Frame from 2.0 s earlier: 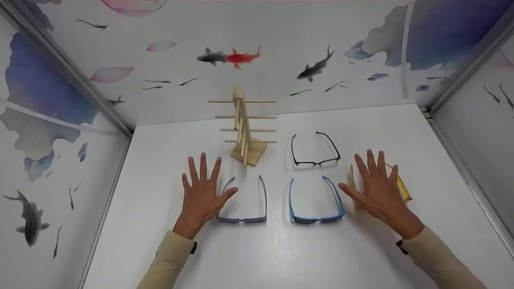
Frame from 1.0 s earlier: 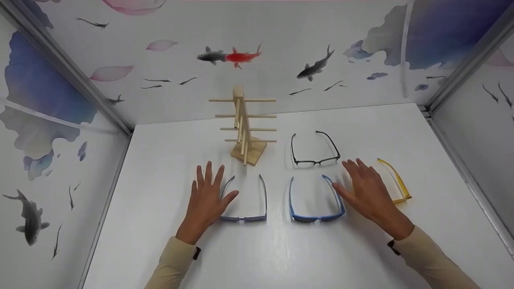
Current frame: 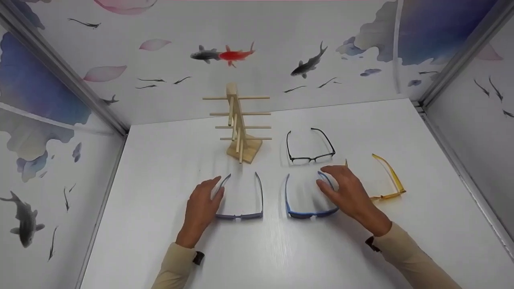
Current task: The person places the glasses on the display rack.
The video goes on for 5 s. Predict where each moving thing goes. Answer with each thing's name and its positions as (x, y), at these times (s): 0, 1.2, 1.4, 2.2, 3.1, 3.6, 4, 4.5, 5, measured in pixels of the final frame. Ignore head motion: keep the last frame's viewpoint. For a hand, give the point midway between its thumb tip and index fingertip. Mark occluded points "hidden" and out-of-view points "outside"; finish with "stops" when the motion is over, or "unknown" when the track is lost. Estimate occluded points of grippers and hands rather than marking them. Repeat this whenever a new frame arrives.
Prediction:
grey-purple sunglasses: (238, 216) (238, 216) (238, 216) (238, 216) (238, 217) (238, 216) (243, 212) (247, 210) (249, 202)
left hand: (226, 183) (227, 192) (226, 192) (221, 196) (221, 203) (220, 203) (223, 201) (228, 196) (229, 189)
right hand: (322, 177) (288, 189) (283, 191) (271, 198) (264, 202) (265, 201) (270, 197) (276, 193) (278, 186)

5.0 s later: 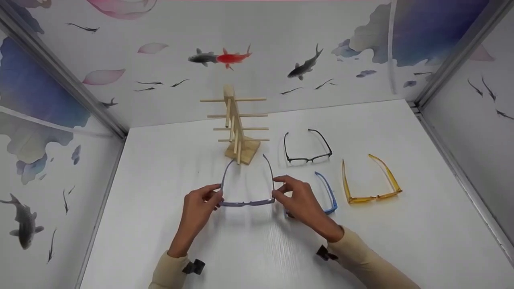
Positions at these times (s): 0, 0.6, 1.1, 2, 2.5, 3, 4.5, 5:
grey-purple sunglasses: (247, 203) (244, 195) (242, 186) (242, 175) (242, 172) (241, 167) (239, 160) (240, 160)
left hand: (227, 190) (224, 182) (223, 173) (224, 163) (224, 161) (224, 156) stops
right hand: (276, 187) (272, 179) (270, 171) (269, 162) (269, 160) (267, 156) (266, 150) (267, 150)

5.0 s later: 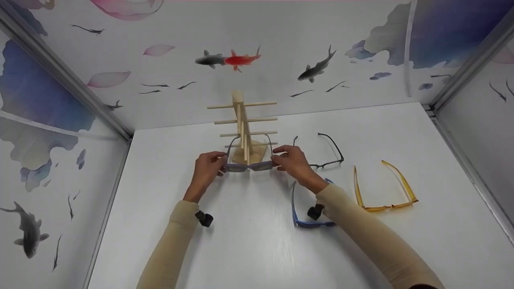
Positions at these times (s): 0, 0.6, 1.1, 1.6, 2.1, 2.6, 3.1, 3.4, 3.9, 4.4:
left hand: (232, 157) (230, 157) (222, 169) (229, 179) (238, 183) (242, 185) (247, 189) (251, 192) (256, 195) (260, 196)
right hand: (276, 155) (279, 154) (291, 158) (302, 164) (312, 171) (316, 177) (321, 180) (324, 182) (330, 188) (338, 188)

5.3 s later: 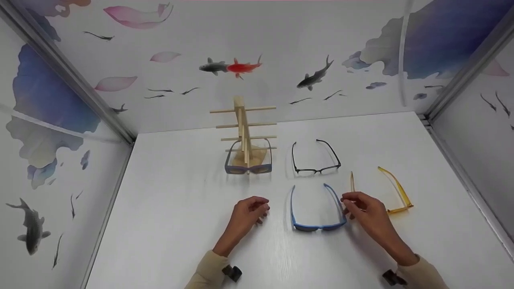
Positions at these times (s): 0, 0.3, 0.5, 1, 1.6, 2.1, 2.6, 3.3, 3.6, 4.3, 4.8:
bright blue sunglasses: (319, 228) (319, 228) (319, 228) (319, 228) (319, 227) (318, 229) (310, 230) (297, 227) (291, 225) (284, 220) (279, 217)
left hand: (272, 204) (278, 206) (282, 208) (289, 209) (292, 208) (294, 210) (288, 210) (273, 207) (269, 204) (260, 201) (256, 198)
right hand: (345, 199) (345, 203) (345, 204) (344, 207) (341, 209) (342, 211) (337, 212) (322, 208) (318, 206) (310, 200) (306, 197)

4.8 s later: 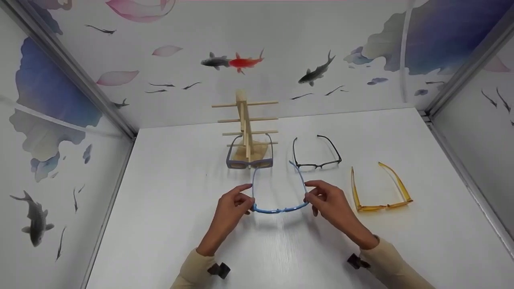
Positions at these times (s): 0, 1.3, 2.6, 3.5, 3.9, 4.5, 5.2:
bright blue sunglasses: (280, 210) (270, 204) (262, 195) (255, 184) (254, 179) (254, 174) (251, 167)
left hand: (258, 192) (247, 187) (238, 178) (233, 167) (232, 162) (233, 158) (231, 153)
right hand: (307, 191) (298, 185) (289, 176) (283, 166) (282, 163) (283, 158) (279, 153)

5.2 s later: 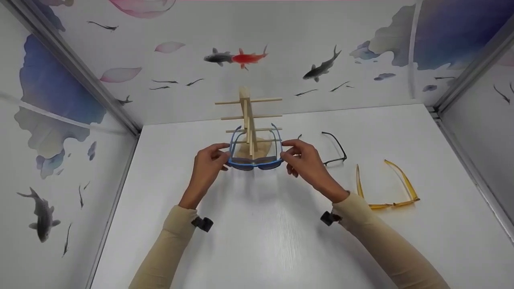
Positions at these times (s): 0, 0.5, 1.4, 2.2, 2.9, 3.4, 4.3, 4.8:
bright blue sunglasses: (255, 165) (252, 159) (251, 153) stops
left hand: (235, 150) (232, 145) (231, 138) (232, 137) (232, 137) (232, 137) (229, 156) (243, 171)
right hand: (283, 150) (282, 146) (280, 141) (279, 138) (278, 139) (279, 139) (305, 149) (321, 157)

